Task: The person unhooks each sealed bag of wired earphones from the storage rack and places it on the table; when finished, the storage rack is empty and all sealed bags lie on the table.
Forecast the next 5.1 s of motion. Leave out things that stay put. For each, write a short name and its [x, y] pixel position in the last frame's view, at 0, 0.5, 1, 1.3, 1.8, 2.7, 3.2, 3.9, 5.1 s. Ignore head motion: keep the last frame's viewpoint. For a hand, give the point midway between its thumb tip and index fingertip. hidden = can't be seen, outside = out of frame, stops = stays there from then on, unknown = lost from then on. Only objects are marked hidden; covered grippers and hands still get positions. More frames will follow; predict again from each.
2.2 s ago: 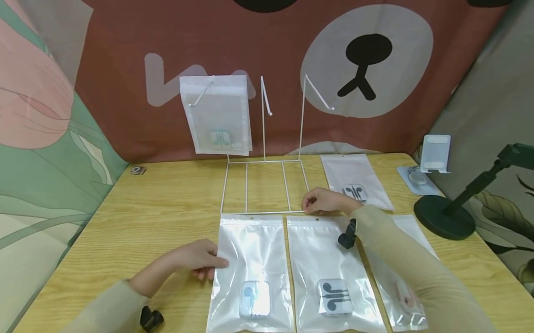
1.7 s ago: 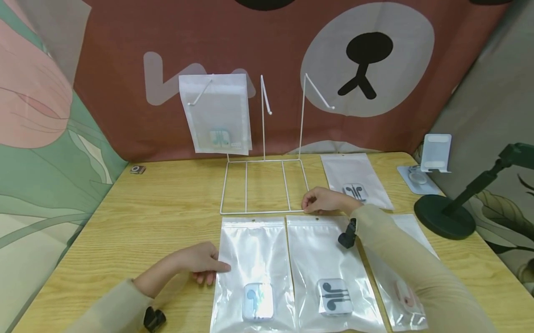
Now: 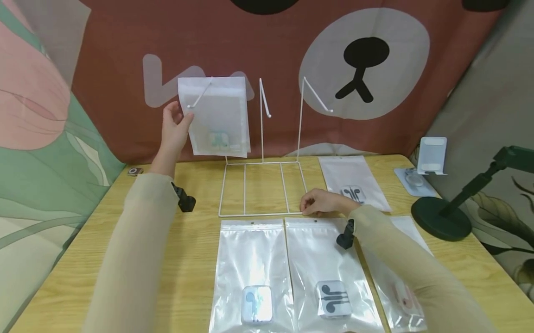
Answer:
white bag with mint green earphones: [215, 117] [215, 117] [218, 117] [216, 117] [214, 123] [212, 132] [209, 142] [199, 153] [175, 206]
left hand: [185, 106] [185, 111] [189, 115] [198, 117] [196, 112] [186, 120] [180, 128] [169, 139] [150, 190]

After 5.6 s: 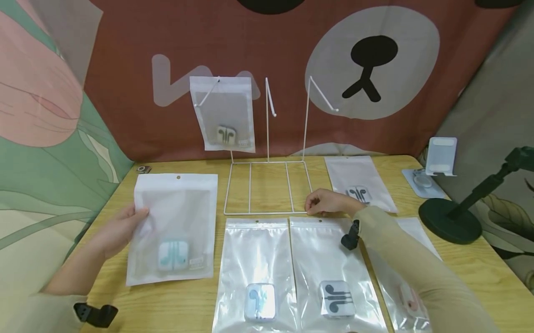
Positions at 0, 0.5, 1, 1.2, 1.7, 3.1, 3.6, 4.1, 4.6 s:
white bag with mint green earphones: [174, 228] [175, 241] [176, 260] [176, 266] [176, 272] [191, 268] stops
left hand: [152, 207] [157, 216] [158, 242] [160, 247] [155, 253] [185, 117] [193, 116] [197, 111] [207, 116]

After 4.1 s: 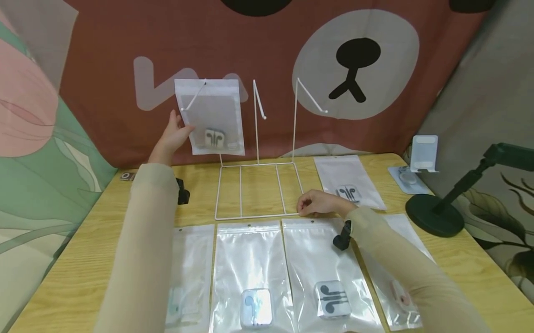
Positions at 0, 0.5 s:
left hand: [184, 115] [194, 119]

